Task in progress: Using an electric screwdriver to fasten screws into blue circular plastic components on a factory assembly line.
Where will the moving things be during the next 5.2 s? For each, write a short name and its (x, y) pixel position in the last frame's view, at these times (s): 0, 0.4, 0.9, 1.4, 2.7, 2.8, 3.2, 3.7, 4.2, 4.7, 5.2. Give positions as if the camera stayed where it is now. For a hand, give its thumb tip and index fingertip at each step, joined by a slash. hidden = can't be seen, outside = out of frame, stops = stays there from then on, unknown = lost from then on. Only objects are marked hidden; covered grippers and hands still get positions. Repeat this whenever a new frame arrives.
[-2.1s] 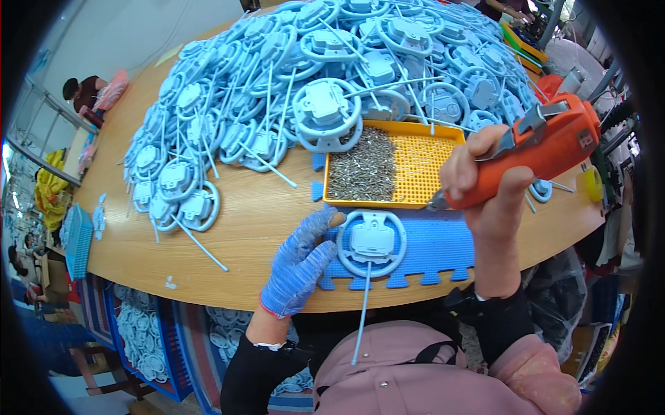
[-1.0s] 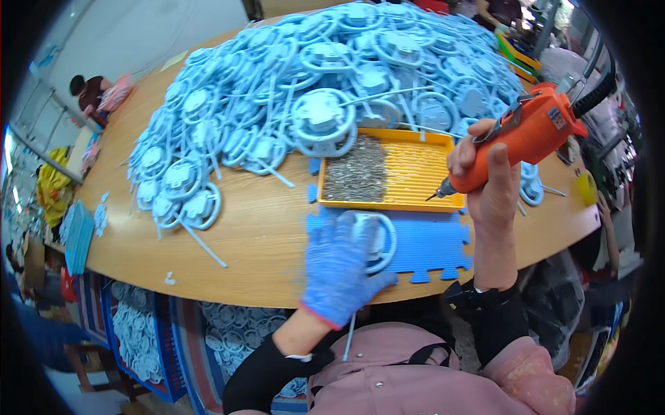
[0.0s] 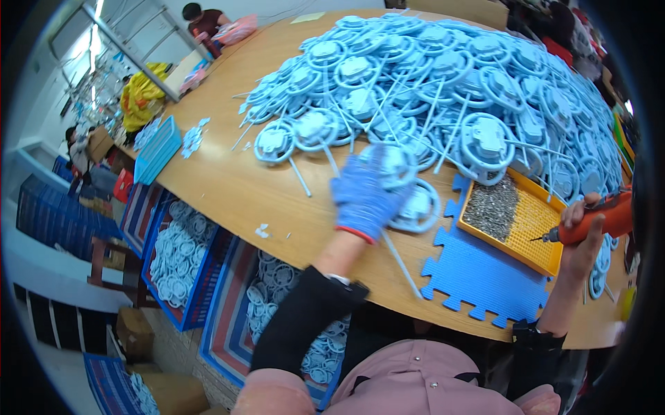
orange electric screwdriver: (601, 220) (595, 209) (592, 207) (596, 210) (607, 228) (598, 210) (589, 203) (606, 214) (572, 249) (573, 238) (595, 209)
blue plastic wheel with rod: (389, 166) (438, 218) (499, 285) (493, 278) (437, 313) (404, 326) hidden hidden hidden hidden hidden
blue plastic wheel with rod: (412, 205) (412, 205) (412, 205) (412, 205) (412, 205) (412, 205) (390, 241) (478, 277) (468, 275) (463, 280) (436, 299)
left hand: (407, 187)/(378, 149) (421, 232)/(419, 202) (477, 325)/(495, 280) (480, 308)/(484, 263) (418, 335)/(428, 293) (373, 332)/(382, 283) (375, 258)/(366, 203) (466, 288)/(481, 228) (478, 289)/(480, 230) (463, 299)/(476, 243) (410, 232)/(429, 189)
right hand: (600, 219)/(587, 198) (589, 213)/(575, 189) (577, 206)/(569, 192) (582, 210)/(572, 194) (595, 236)/(580, 211) (588, 208)/(579, 194) (577, 200)/(567, 188) (595, 213)/(580, 191) (541, 274)/(528, 238) (550, 271)/(532, 233) (581, 207)/(570, 192)

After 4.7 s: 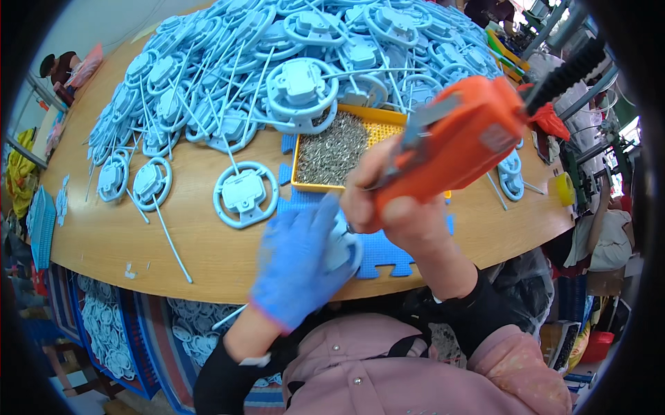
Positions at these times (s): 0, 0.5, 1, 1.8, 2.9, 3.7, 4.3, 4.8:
orange electric screwdriver: (442, 150) (476, 108) (472, 109) (477, 173) (506, 178) (500, 115) (485, 105) (477, 101)
blue plastic wheel with rod: (330, 247) (307, 280) (307, 280) (307, 280) hidden hidden hidden hidden
blue plastic wheel with rod: (245, 194) (248, 193) (256, 194) (337, 232) hidden hidden hidden hidden
blue plastic wheel with rod: (301, 86) (301, 86) (301, 86) (301, 86) (301, 86) (301, 86) (304, 217) (345, 239)
blue plastic wheel with rod: (152, 184) (152, 184) (152, 184) (152, 184) (152, 181) (240, 208) stops
left hand: (343, 267)/(327, 202) (254, 217)/(255, 164) (253, 211)/(239, 160) (347, 254)/(320, 193) (168, 199)/(134, 166) (256, 129)/(235, 92) (321, 227)/(345, 188) (364, 274)/(350, 213)
right hand: (412, 212)/(374, 167) (450, 111)/(431, 101) (441, 109)/(433, 105) (449, 221)/(400, 166) (520, 208)/(476, 173) (482, 115)/(462, 101) (467, 105)/(448, 96) (457, 100)/(442, 97)

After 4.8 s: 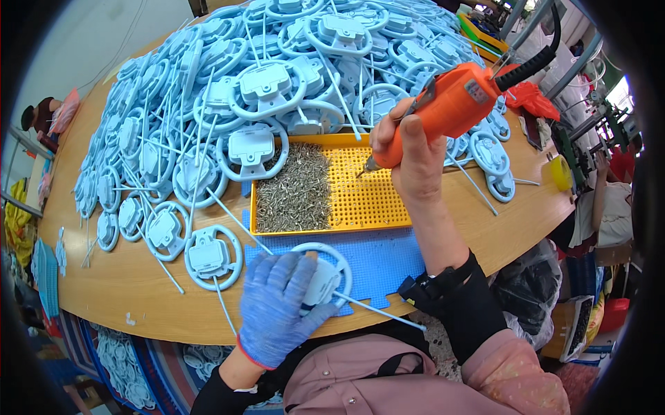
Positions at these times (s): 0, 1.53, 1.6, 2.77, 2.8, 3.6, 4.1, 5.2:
orange electric screwdriver: (439, 114) (434, 198) (450, 200) (401, 302) (413, 307) (449, 152) (442, 143) (345, 292)
blue plastic wheel with rod: (315, 278) (329, 275) (318, 284) hidden hidden hidden hidden hidden
blue plastic wheel with rod: (213, 257) (213, 257) (213, 257) (213, 257) (213, 257) (213, 257) (213, 257) (223, 282)
left hand: (338, 310)/(314, 255) (351, 284)/(311, 240) (337, 292)/(295, 249) (314, 299)/(310, 288) (318, 300)/(313, 288) (303, 233)/(296, 212) (301, 227)/(292, 215) (229, 294)/(198, 266)
right hand: (411, 121)/(397, 115) (421, 237)/(356, 186) (455, 233)/(374, 176) (473, 367)/(323, 264) (485, 368)/(332, 265) (455, 173)/(373, 132) (447, 159)/(370, 125) (393, 363)/(274, 246)

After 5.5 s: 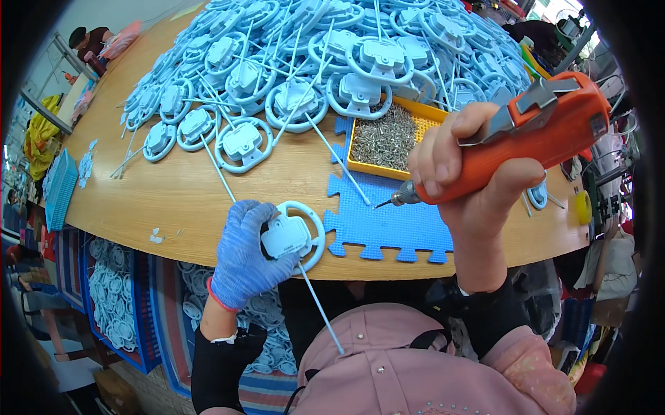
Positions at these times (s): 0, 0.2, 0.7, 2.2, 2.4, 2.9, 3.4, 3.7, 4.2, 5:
orange electric screwdriver: (511, 140) (508, 143) (465, 139) (517, 112) (502, 106) (507, 124) (537, 172) (528, 171) (533, 173) (526, 173)
blue plastic wheel with rod: (290, 238) (346, 235) (361, 232) hidden hidden hidden hidden hidden hidden hidden
blue plastic wheel with rod: (243, 144) (243, 144) (243, 144) (366, 216) (375, 212) (405, 216) (397, 222) stops
left hand: (297, 248)/(276, 210) (342, 255)/(328, 209) (368, 247)/(357, 202) (370, 248)/(358, 194) (390, 249)/(368, 194) (421, 221)/(403, 201) (407, 247)/(386, 202) (409, 244)/(385, 203) (414, 238)/(405, 208) (416, 249)/(399, 202)
right hand: (557, 185)/(458, 118) (551, 196)/(439, 128) (443, 189)/(389, 146) (508, 116)/(478, 104) (493, 110)/(465, 99) (508, 112)/(489, 101) (538, 208)/(478, 162) (524, 212)/(467, 164) (548, 212)/(479, 165) (514, 212)/(465, 174)

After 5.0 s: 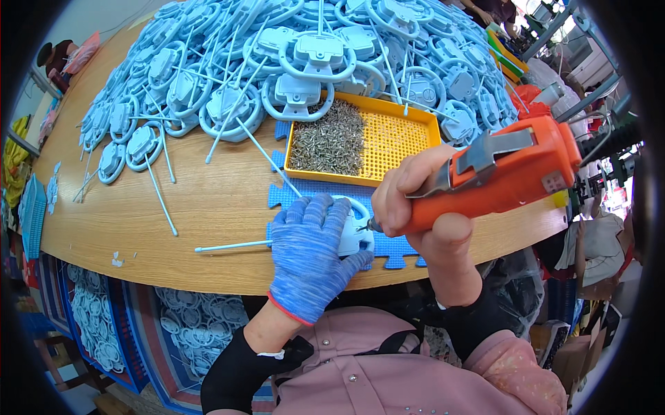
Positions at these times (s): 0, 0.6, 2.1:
orange electric screwdriver: (483, 176) (501, 167) (518, 108)
blue plastic wheel with rod: (343, 229) (295, 293) hidden
left hand: (368, 256)/(343, 208) (315, 283)/(305, 240) (329, 255)/(321, 189)
right hand: (462, 233)/(404, 180) (507, 200)/(448, 165) (520, 120)/(464, 91)

